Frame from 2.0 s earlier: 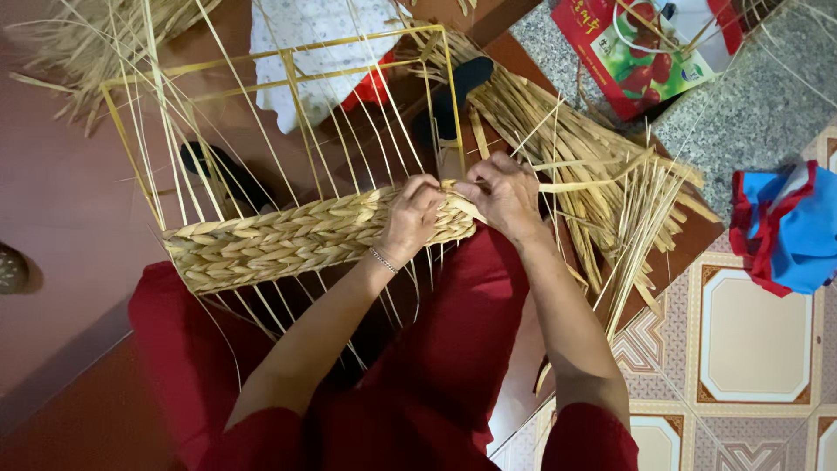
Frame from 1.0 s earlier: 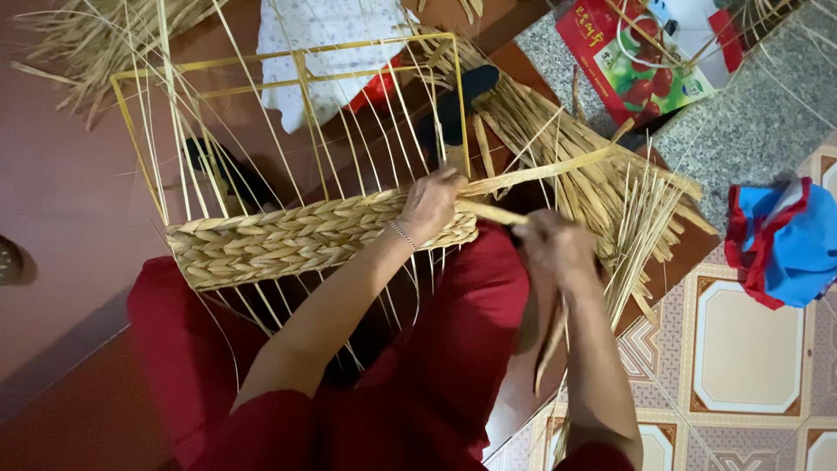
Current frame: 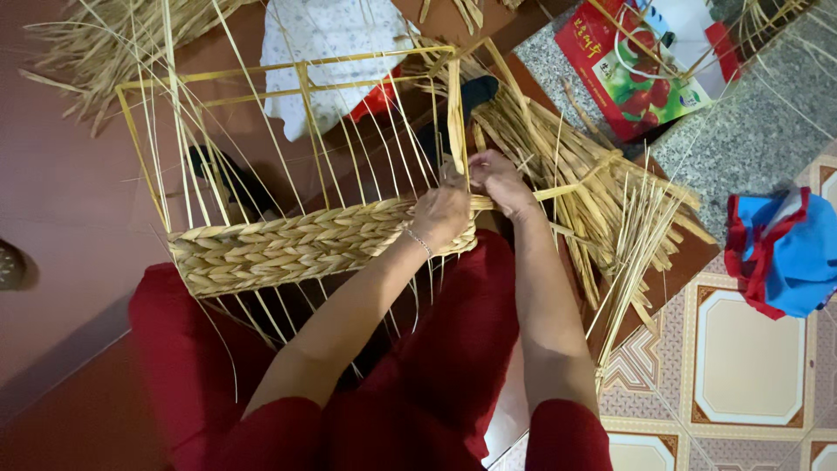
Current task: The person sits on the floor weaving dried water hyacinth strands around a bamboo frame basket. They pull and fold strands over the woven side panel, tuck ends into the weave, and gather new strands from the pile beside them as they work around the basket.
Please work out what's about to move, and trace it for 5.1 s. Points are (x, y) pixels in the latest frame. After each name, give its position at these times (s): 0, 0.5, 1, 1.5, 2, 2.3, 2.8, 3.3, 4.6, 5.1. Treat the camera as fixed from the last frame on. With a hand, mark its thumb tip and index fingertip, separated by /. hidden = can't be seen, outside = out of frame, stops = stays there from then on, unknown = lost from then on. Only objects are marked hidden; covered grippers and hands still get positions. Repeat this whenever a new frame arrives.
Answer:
partly woven basket on yellow frame: (311, 213) (309, 216) (318, 216) (330, 218) (347, 206) (353, 208) (309, 218) (303, 208) (298, 211) (324, 214)
tied bundle of thin pale strands: (633, 268) (633, 268) (633, 268) (633, 268) (633, 268) (625, 290) (616, 318) (630, 322) (637, 357) (650, 383)
flat water hyacinth strand: (562, 191) (553, 169) (539, 175) (517, 197) (518, 184) (535, 173) (551, 182) stops
flat water hyacinth strand: (455, 105) (456, 100) (449, 94) (431, 115) hidden hidden hidden hidden hidden hidden
left hand: (464, 199)/(457, 183) (442, 203)/(445, 183) (180, 234)/(187, 229) (181, 240)/(193, 245) (171, 227)/(193, 231) (179, 225)/(199, 228) (156, 230)/(168, 228) (149, 232)/(161, 229) (144, 236)/(164, 228) (226, 241)/(218, 235)
right hand: (467, 172)/(463, 161) (474, 155)/(479, 153) (476, 171)/(479, 172) (533, 151)/(529, 164) (600, 141)/(594, 136) (631, 128)/(644, 114) (587, 279)/(594, 276) (596, 334)/(602, 336) (615, 358)/(610, 352) (632, 377)/(626, 361)

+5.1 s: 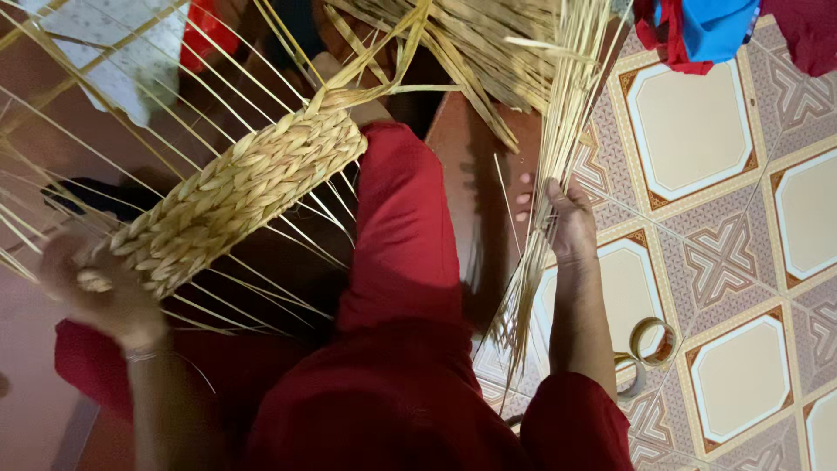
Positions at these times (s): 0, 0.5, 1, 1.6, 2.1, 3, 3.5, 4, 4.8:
partly woven basket on yellow frame: (203, 177) (185, 188) (185, 188) (185, 188) (185, 188) (185, 188) (185, 188) (195, 181) (172, 178)
tied bundle of thin pale strands: (552, 177) (492, 175) (479, 173) (519, 168) (515, 165) (564, 155) (526, 117) stops
single thin pale strand: hidden hidden (408, 139) (341, 133) (334, 141) (327, 141) (337, 122) (485, 150) (476, 144)
flat water hyacinth strand: (405, 29) (405, 29) (405, 29) (405, 29) (405, 29) (405, 29) (405, 29) (405, 29) outside
left hand: (102, 244)/(80, 241) (431, 202)/(432, 186) (430, 171)/(438, 163) (333, 129)/(336, 121) (289, 112)/(293, 102) (281, 114)/(285, 113) (322, 106)/(324, 97) (369, 108)/(373, 76) (387, 71)/(380, 9)
right hand: (552, 183)/(543, 173) (496, 205)/(493, 212) (480, 214)/(477, 211) (512, 192)/(513, 183) (509, 196)/(509, 180) (577, 155)/(585, 143) (412, 184)/(405, 175) (488, 137)/(484, 127) (475, 145)/(482, 113)

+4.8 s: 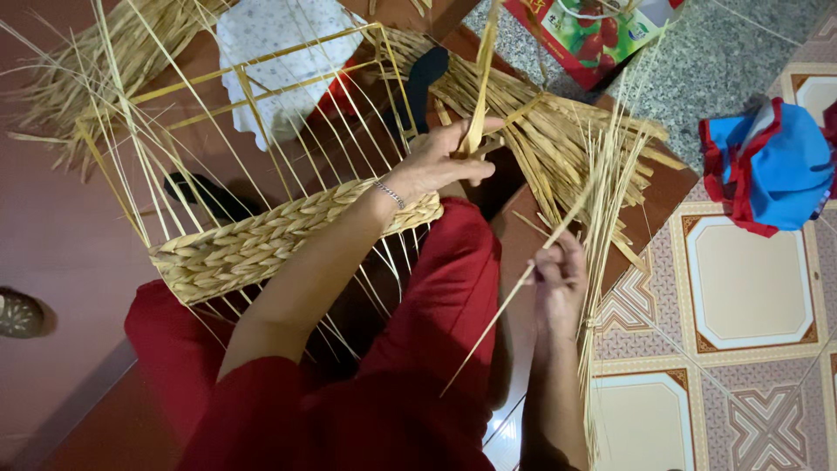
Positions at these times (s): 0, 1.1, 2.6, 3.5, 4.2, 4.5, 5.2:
single thin pale strand: (543, 251) (460, 206) (440, 183) (435, 207) (425, 203) stops
flat water hyacinth strand: (484, 85) (488, 125) (467, 103) (330, 112) (274, 213) (266, 285) (349, 285)
flat water hyacinth strand: hidden (510, 175) (510, 175) (492, 158) (475, 109) (462, 98) (461, 93)
left hand: (484, 172)/(492, 125) (428, 141)/(446, 131) (454, 136)/(450, 128) (370, 166)/(362, 165) (320, 204)/(336, 206) (360, 239)/(360, 230) (382, 264)/(386, 255)
right hand: (541, 252)/(555, 226) (461, 194)/(458, 182) (442, 169)/(442, 159) (501, 147)/(471, 148) (436, 140)/(437, 138) (430, 136)/(425, 141) (428, 136)/(430, 135)

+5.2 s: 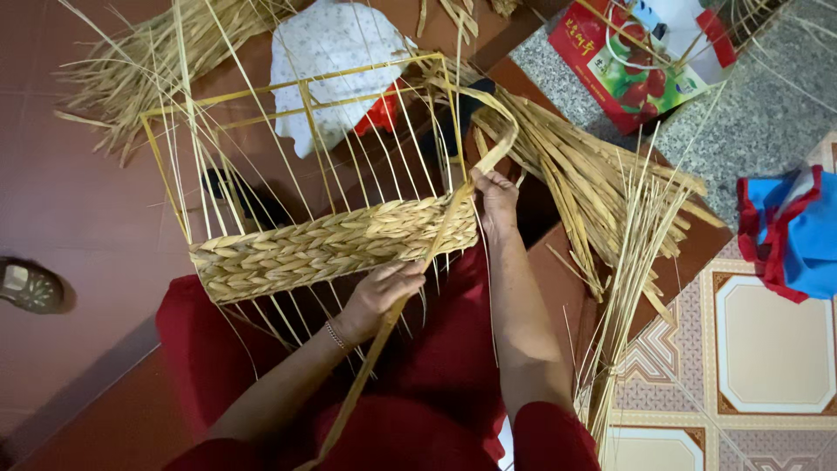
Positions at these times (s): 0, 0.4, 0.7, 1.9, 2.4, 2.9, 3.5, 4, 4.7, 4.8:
flat water hyacinth strand: (392, 314) (423, 318) (423, 318) (465, 338) (478, 338) (472, 336) (462, 324) (457, 299) (449, 249) (479, 244)
flat water hyacinth strand: (507, 128) (469, 115) (461, 113) (436, 192) (450, 231) (372, 229) (298, 245) (307, 243) (314, 246) (313, 239)
left hand: (416, 291)/(422, 283) (443, 208)/(455, 198) (458, 162)/(451, 169) (431, 203)/(434, 208) (452, 268)/(455, 245) (350, 263)/(348, 251) (162, 296)/(162, 292) (417, 216)/(404, 188) (435, 204)/(444, 162) (450, 198)/(448, 151)
right hand: (472, 167)/(474, 166) (472, 159)/(459, 166) (479, 157)/(454, 163) (465, 165)/(469, 167) (469, 172)/(471, 174) (468, 176)/(471, 179) (473, 171)/(476, 165) (467, 197)/(446, 182) (457, 183)/(449, 165) (456, 190)/(453, 169)

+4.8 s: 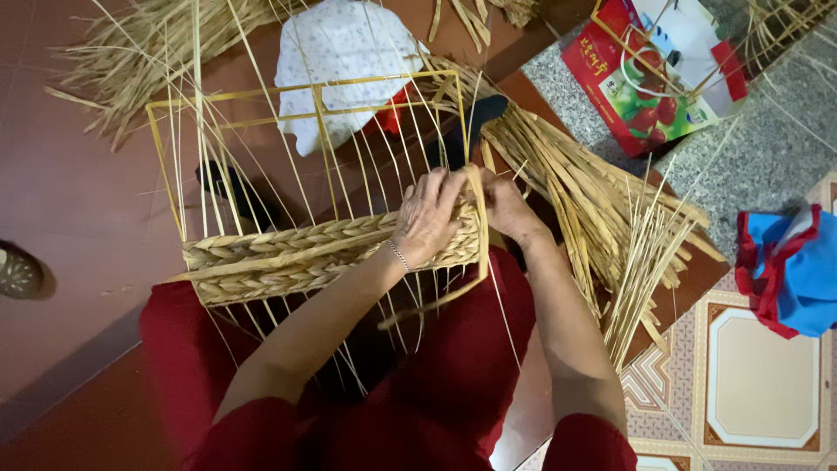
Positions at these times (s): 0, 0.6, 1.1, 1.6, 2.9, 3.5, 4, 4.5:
flat water hyacinth strand: (481, 262) (366, 115) (349, 193) (362, 169) (312, 261) (315, 203) (320, 214) (314, 179)
flat water hyacinth strand: (314, 249) (297, 254) (297, 254) (297, 254) (302, 239) hidden hidden hidden
left hand: (457, 216)/(459, 168) (449, 180)/(449, 179) (426, 182)/(447, 196) (418, 205)/(401, 147) (413, 261)/(390, 231) (419, 214)/(432, 196) (427, 205)/(432, 191) (398, 169)/(411, 177)
right hand: (463, 207)/(462, 185) (465, 193)/(463, 191) (457, 189)/(453, 185) (460, 204)/(447, 194) (454, 188)/(442, 180) (454, 202)/(446, 195) (454, 191)/(450, 191) (452, 189)/(447, 186)

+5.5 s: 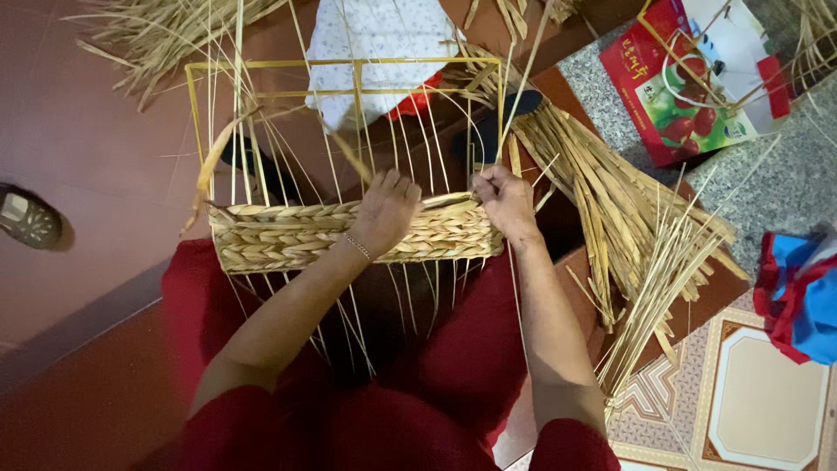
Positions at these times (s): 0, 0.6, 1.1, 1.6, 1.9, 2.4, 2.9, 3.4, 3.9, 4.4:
flat water hyacinth strand: (327, 137) (268, 166) (334, 208) (330, 201) (315, 212) (315, 212) (315, 212) (315, 212) (315, 212) (308, 249)
flat water hyacinth strand: (432, 203) (404, 212) (369, 256) (369, 256) (387, 236) (396, 216) (360, 126) (361, 134) (341, 161) (310, 173)
left hand: (423, 209)/(411, 204) (388, 229)/(378, 209) (326, 209)/(321, 207) (305, 198)/(304, 193) (402, 265)/(391, 218) (395, 206)/(402, 197) (441, 189)/(439, 172) (437, 200)/(443, 209) (406, 203)/(407, 185) (384, 219)/(382, 216)
right hand: (476, 181)/(476, 182) (458, 154)/(467, 132) (471, 173)/(472, 166) (466, 176)/(477, 165) (467, 179)/(456, 175) (459, 213)/(451, 192) (462, 195)/(462, 189) (456, 187)/(458, 182) (449, 195)/(449, 190) (458, 179)/(458, 175)

